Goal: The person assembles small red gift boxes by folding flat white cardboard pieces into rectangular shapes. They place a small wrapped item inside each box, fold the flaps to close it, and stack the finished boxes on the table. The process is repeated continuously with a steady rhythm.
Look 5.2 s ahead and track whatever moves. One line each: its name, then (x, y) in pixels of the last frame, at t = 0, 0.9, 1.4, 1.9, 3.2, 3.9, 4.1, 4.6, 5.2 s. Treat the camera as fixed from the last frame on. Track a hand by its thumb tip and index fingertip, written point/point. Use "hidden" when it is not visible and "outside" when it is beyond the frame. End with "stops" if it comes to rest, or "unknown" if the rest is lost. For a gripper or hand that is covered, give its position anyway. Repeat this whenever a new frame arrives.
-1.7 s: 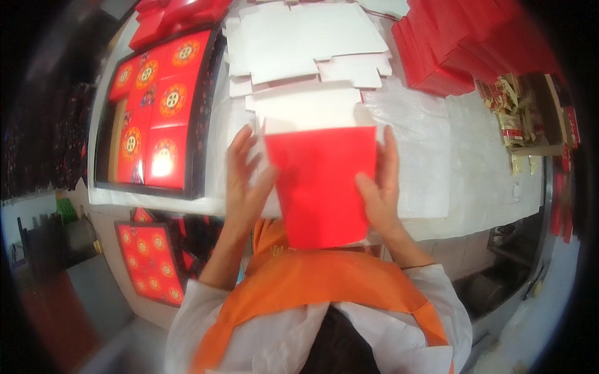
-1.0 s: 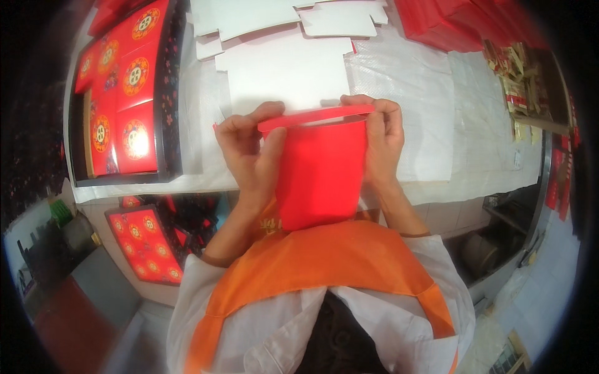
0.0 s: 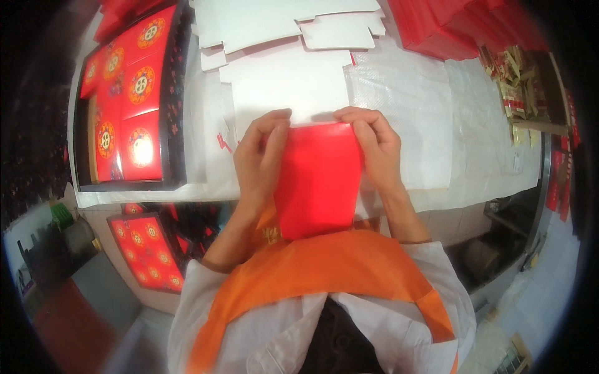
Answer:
red gift box: (318, 179) (328, 163) (269, 100) (279, 100) (266, 79) (331, 184) (335, 180) (329, 179) (366, 144)
left hand: (281, 128)/(285, 123) (295, 142)/(299, 93) (220, 116)/(200, 100) (229, 110)/(204, 96) (231, 119)/(195, 109) (290, 147)/(288, 145) (308, 146)/(290, 135) (302, 138)/(303, 138) (324, 194)/(311, 155)
right hand: (360, 122)/(346, 121) (365, 92)/(353, 88) (501, 101)/(505, 85) (518, 122)/(523, 121) (343, 60)/(335, 40) (370, 127)/(364, 132) (370, 133)/(378, 122) (368, 128)/(362, 128) (416, 113)/(417, 111)

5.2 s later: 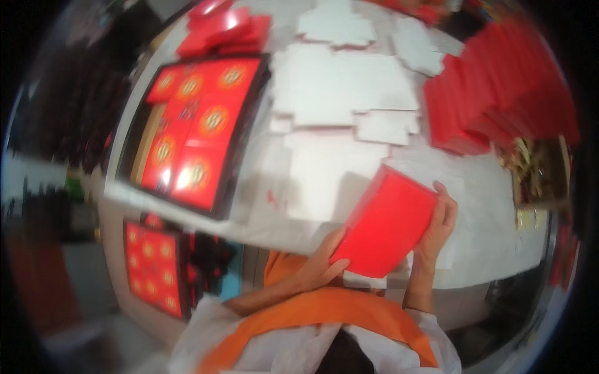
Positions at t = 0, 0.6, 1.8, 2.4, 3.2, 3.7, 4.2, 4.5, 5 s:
red gift box: (386, 223) hidden (543, 71) hidden hidden hidden hidden hidden hidden
stack of flat white cardboard blanks: (344, 91) (344, 91) (344, 91) (341, 90) (348, 64) (348, 100) (335, 146) (358, 188) (351, 150)
left hand: (344, 259)/(341, 226) (395, 91)/(376, 12) (312, 166)/(313, 156) (271, 103)/(256, 95) (242, 100)/(231, 82) (244, 125)/(238, 116) (264, 138)/(263, 128) (280, 195)/(275, 174) (270, 148)/(267, 132)

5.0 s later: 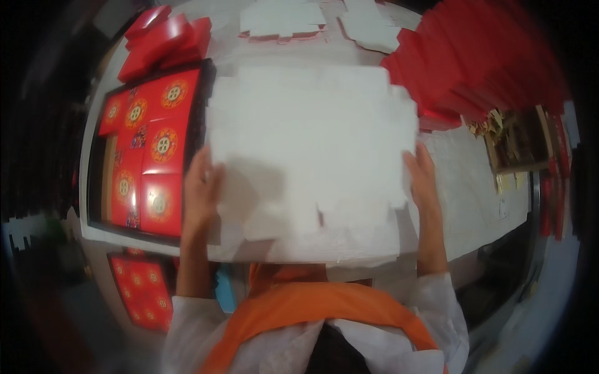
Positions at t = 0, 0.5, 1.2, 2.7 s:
stack of flat white cardboard blanks: (311, 150) (304, 135) (308, 123) (301, 135)
flat white cardboard blank: (300, 184) (300, 184) (300, 184) (319, 195)
left hand: (224, 165)/(219, 147) (219, 112)/(220, 98) (218, 153)/(202, 134) (213, 151)/(199, 135)
right hand: (406, 154)/(404, 141) (385, 167)/(382, 157) (392, 125)/(396, 114) (387, 130)/(381, 125)

